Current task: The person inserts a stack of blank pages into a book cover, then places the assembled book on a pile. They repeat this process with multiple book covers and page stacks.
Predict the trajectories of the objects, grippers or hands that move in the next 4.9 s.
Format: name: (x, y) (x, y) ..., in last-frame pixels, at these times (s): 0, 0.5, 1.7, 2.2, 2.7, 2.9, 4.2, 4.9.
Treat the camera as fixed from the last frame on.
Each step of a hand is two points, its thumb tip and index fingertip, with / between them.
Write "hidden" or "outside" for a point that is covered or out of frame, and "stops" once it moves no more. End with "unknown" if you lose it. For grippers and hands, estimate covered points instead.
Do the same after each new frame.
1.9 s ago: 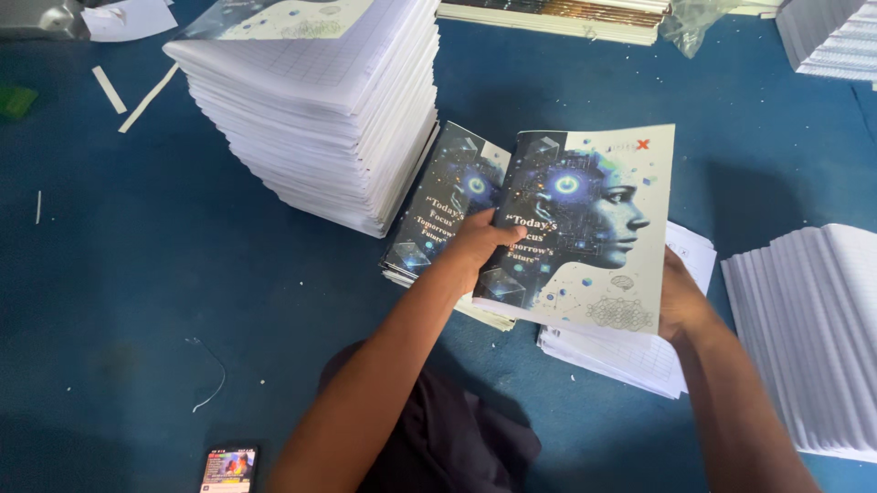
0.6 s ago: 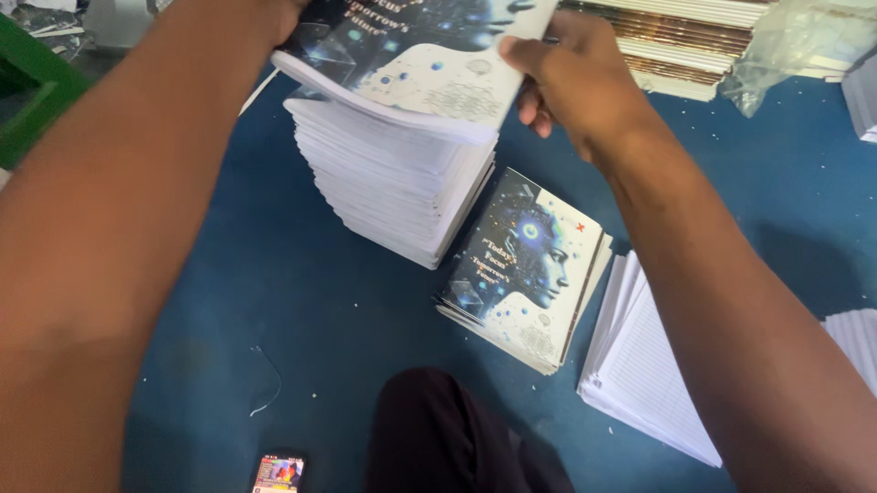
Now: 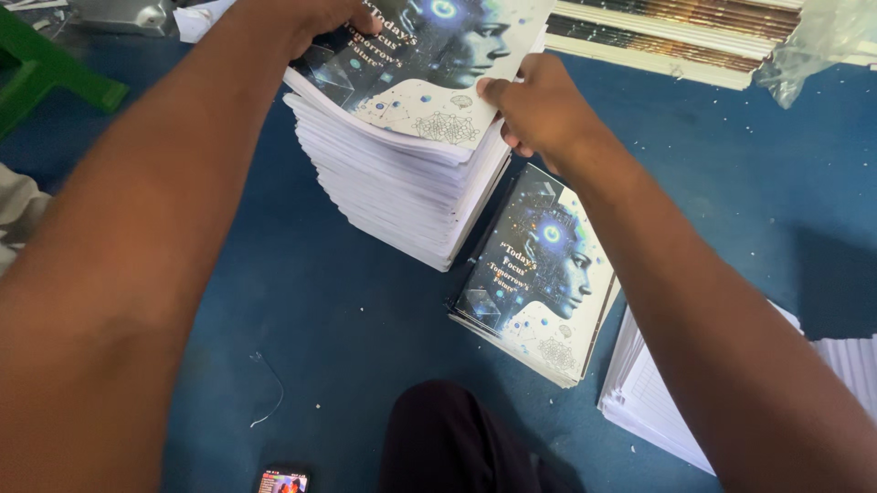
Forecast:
notebook with printed face cover: (425, 48) (434, 60) hidden (439, 35) stops
folded white index sheet: (671, 390) (671, 390) (671, 390) (671, 390) (671, 390) (791, 392) (786, 386) (711, 344)
right hand: (479, 77)/(500, 100) (485, 97)/(500, 114) (605, 139)/(584, 152) (704, 313)/(697, 303) (739, 428)/(776, 427) (739, 427)/(763, 428) (816, 436)/(783, 432) (774, 447)/(775, 428)

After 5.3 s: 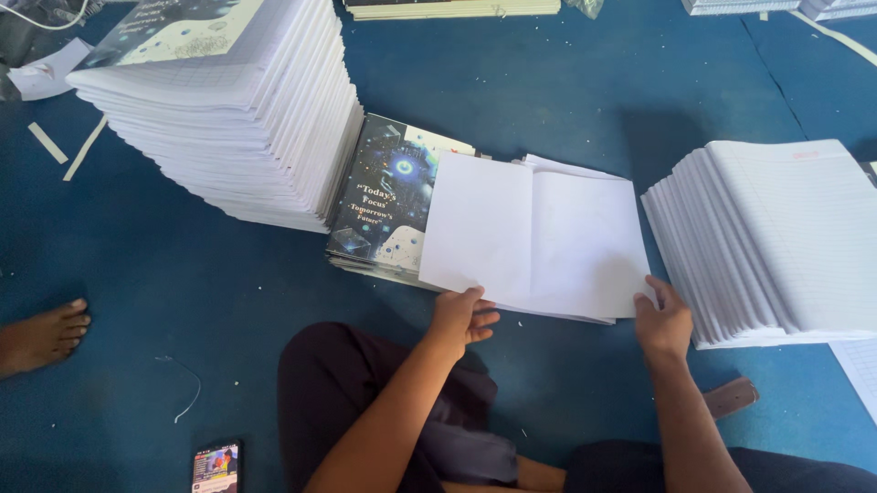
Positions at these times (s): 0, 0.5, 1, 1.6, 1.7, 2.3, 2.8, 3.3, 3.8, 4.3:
folded bundle of lined pages: (803, 236) (803, 236) (803, 236) (813, 234) (800, 232) (762, 244) (719, 247) (643, 218) (602, 226) (609, 232)
left hand: (480, 289)/(483, 296) (519, 313)/(520, 306) (528, 331)/(544, 309) (702, 261)/(699, 278) (726, 245)/(730, 268) (742, 265)/(733, 260) (655, 253)/(658, 246) (482, 239)/(453, 223) (463, 259)/(428, 216) (516, 229)/(528, 232)
right hand: (638, 295)/(649, 278) (696, 270)/(712, 249) (764, 284)/(809, 260) (756, 272)/(783, 261) (743, 273)/(771, 261) (813, 277)/(869, 282) (775, 274)/(781, 266) (680, 246)/(691, 226) (631, 244)/(640, 229) (626, 251)/(637, 235)

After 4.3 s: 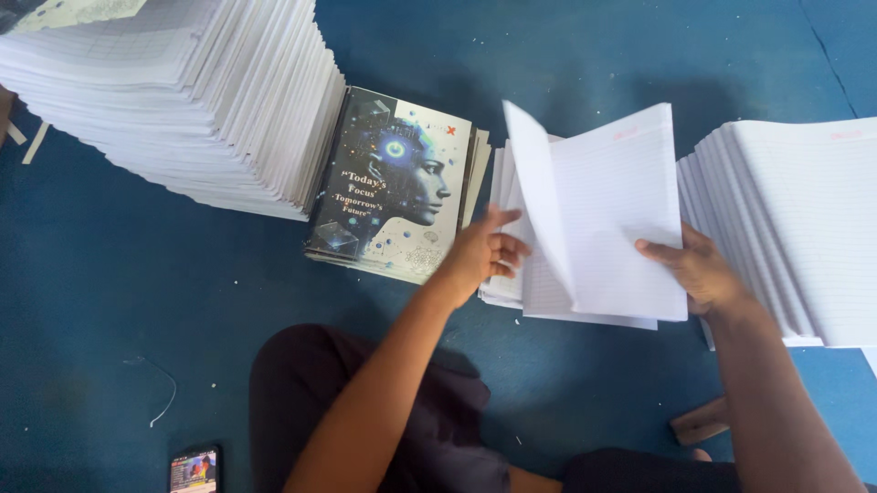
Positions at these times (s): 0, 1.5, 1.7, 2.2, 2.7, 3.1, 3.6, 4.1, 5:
folded white index sheet: (545, 212) (582, 222) (581, 223) (576, 231) (580, 224) (570, 235) (581, 237) (591, 248) (510, 191)
printed face book cover: (392, 182) (392, 182) (392, 182) (392, 182) (392, 182) (392, 182) (392, 182) (387, 193) (372, 180)
left hand: (514, 220)/(528, 220) (504, 210)/(523, 202) (502, 209)/(519, 202) (516, 221)/(524, 223) (533, 200)/(546, 200) (519, 212)/(531, 210) (480, 237)/(467, 212) (416, 289)/(418, 255) (413, 226)/(404, 212)
right hand: (637, 245)/(648, 224) (626, 263)/(623, 232) (624, 264)/(622, 232) (615, 271)/(623, 232) (662, 223)/(613, 219) (637, 235)/(608, 238) (609, 258)/(608, 237) (616, 262)/(617, 245) (512, 208)/(521, 193)

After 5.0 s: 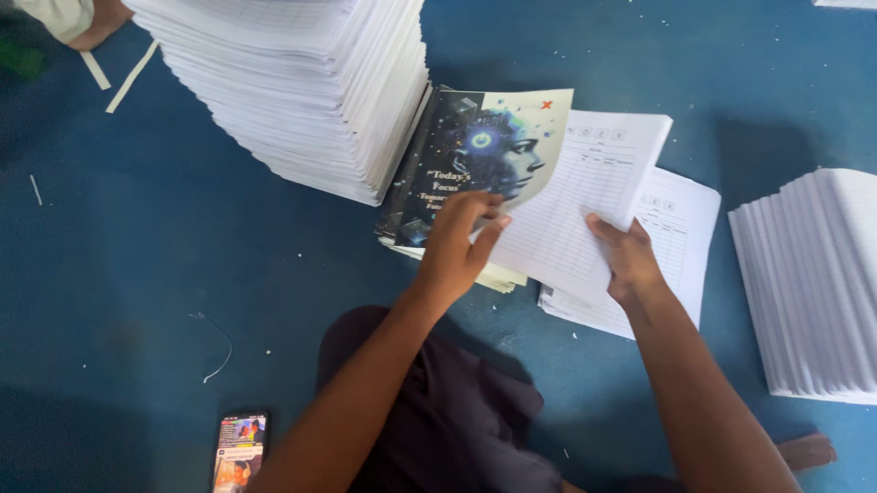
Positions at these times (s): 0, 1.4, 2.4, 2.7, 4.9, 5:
printed face book cover: (473, 171) (561, 192) (599, 100) outside outside outside
left hand: (505, 221)/(497, 206) (483, 180)/(472, 142) (517, 74)/(527, 73) outside unknown
right hand: (590, 220)/(595, 206) (605, 222)/(595, 209) (688, 159)/(673, 119) (577, 21)/outside (593, 101)/(582, 123) (621, 136)/(608, 154)

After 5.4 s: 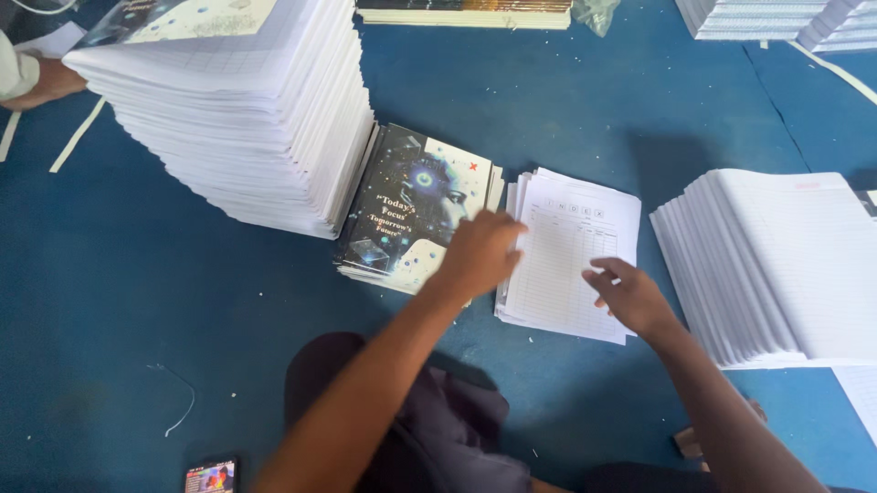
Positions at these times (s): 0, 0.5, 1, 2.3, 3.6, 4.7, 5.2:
folded white index sheet: (575, 257) (575, 257) (591, 246) (592, 269) (560, 262) stops
folded bundle of lined pages: (806, 266) (806, 266) (806, 266) (806, 266) (806, 266) (839, 262) (790, 279)
left hand: (520, 252)/(524, 229) (550, 345)/(556, 303) (549, 310)/(550, 305) (544, 273)/(535, 286) (474, 267)/(439, 299) (728, 283)/(717, 290) (746, 268)/(741, 268)
right hand: (587, 274)/(594, 265) (605, 321)/(623, 297) (631, 297)/(654, 296) (659, 289)/(639, 302) (659, 298)/(676, 275) (778, 287)/(803, 277) (743, 302)/(745, 290)

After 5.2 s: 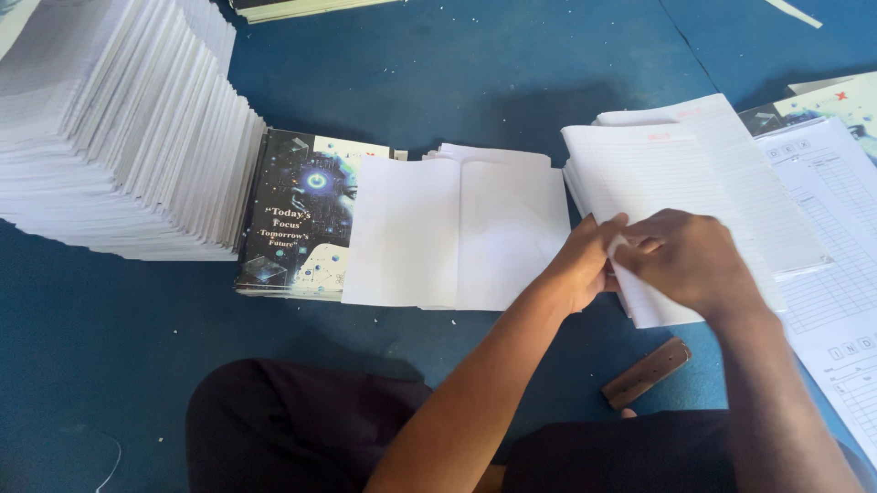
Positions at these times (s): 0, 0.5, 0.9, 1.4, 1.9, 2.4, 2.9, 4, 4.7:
folded white index sheet: (458, 233) (458, 233) (458, 233) (446, 231) (442, 236) (504, 236) (486, 237) (489, 237) (491, 243)
folded bundle of lined pages: (665, 219) (657, 224) (599, 213) (525, 212) (515, 218) (568, 211) (558, 215) (550, 186) (558, 241)
left hand: (625, 216)/(630, 214) (602, 233)/(603, 219) (529, 228)/(536, 203) (393, 241)/(358, 225) (383, 249)/(349, 208) (456, 273)/(457, 246) (427, 242)/(428, 230) (421, 231)/(436, 220) (432, 235)/(447, 231)
right hand: (621, 251)/(624, 238) (711, 225)/(746, 255) (640, 225)/(634, 211) (556, 236)/(568, 210) (544, 234)/(556, 217) (548, 241)/(550, 229) (537, 243)/(539, 232) (530, 261)/(525, 239) (532, 254)/(529, 249)

